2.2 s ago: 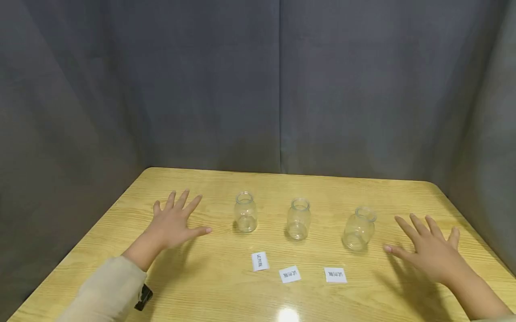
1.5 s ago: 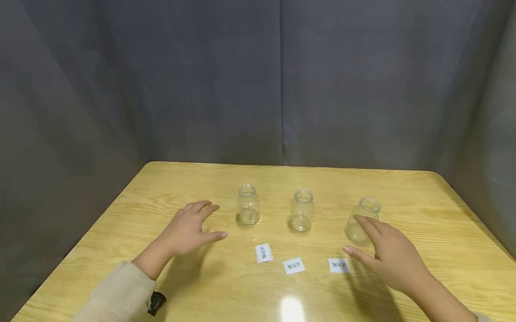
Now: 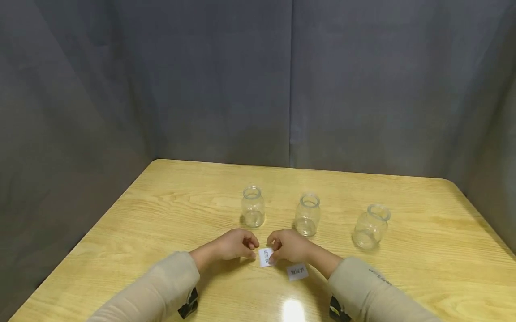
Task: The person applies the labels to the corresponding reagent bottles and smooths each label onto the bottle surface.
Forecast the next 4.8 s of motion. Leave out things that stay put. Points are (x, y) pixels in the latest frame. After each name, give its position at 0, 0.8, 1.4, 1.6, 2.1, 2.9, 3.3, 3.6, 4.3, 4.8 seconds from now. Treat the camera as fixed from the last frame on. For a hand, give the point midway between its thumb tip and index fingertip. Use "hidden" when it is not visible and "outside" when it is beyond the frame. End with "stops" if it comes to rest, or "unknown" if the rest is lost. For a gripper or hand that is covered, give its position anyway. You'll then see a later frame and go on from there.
white printed label: (266, 257) (267, 258) (271, 239) (272, 236) (274, 231) (268, 224) (267, 234) (268, 231) (268, 238) (270, 240)
left hand: (258, 246) (263, 246) (265, 232) (265, 229) (266, 225) (264, 224) (263, 224) (262, 226) (260, 231) (261, 236)
right hand: (270, 247) (271, 247) (274, 235) (274, 232) (275, 229) (273, 223) (270, 226) (269, 230) (268, 226) (270, 230)

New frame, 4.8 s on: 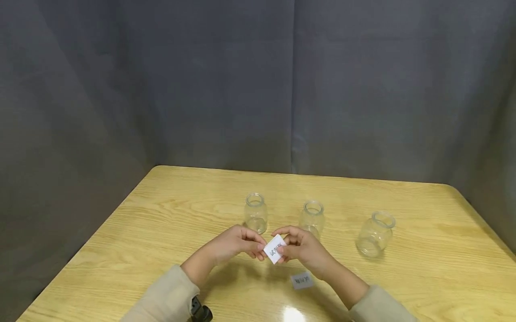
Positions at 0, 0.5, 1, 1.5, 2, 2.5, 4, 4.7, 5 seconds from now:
white printed label: (275, 249) (274, 251) (275, 252) (277, 250) (267, 242) (267, 242) (272, 249) (275, 262) (278, 260)
white label backing paper: hidden hidden hidden hidden hidden hidden (263, 251) (260, 258) (258, 262)
right hand: (275, 238) (274, 241) (276, 244) (277, 245) (281, 242) (279, 239) (272, 243) (278, 254) (280, 250)

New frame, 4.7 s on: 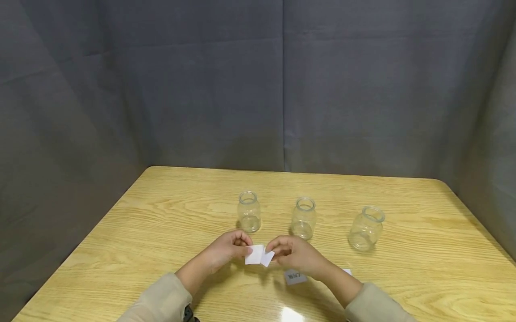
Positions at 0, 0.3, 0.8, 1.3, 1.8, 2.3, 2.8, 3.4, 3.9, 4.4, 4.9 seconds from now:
white printed label: (268, 259) (271, 257) (270, 254) (262, 249) (256, 250) (252, 234) (248, 231) (249, 227) (249, 226) stops
white label backing paper: (254, 255) (252, 259) (251, 264) (250, 269) stops
left hand: (254, 243) (252, 247) (251, 250) (249, 245) (251, 242) (245, 229) (243, 228) (244, 223) (243, 222) stops
right hand: (270, 250) (273, 247) (273, 246) (266, 242) (261, 242) (260, 230) (256, 226) (256, 222) (257, 221) stops

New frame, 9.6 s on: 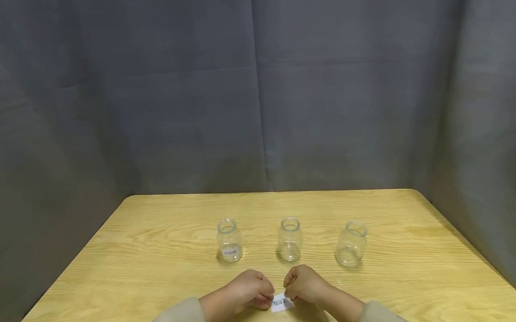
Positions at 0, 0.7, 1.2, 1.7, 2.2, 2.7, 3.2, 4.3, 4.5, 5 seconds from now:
white printed label: (282, 302) (279, 303) (280, 303) (281, 301) (279, 289) (284, 275) (283, 265) (283, 269) stops
left hand: (274, 284) (272, 286) (272, 283) (273, 289) (274, 279) (276, 267) (277, 269) (276, 266) stops
right hand: (285, 284) (281, 293) (283, 294) (285, 293) (282, 279) (282, 268) (284, 268) (281, 262) stops

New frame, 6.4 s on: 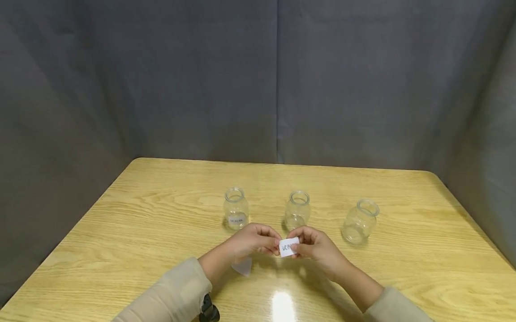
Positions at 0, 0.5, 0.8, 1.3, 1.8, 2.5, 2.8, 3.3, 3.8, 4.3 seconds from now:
white printed label: (289, 246) (290, 248) (288, 244) (285, 242) (286, 247) (285, 248) (285, 249) (286, 243) (297, 238) (298, 243)
white label backing paper: hidden hidden hidden (280, 245) (282, 248) (280, 250) (280, 251) (282, 245) (290, 253) (282, 266)
right hand: (288, 239) (288, 240) (291, 236) (292, 239) (289, 236) (287, 239) (288, 239) (289, 234) (299, 233) (302, 236)

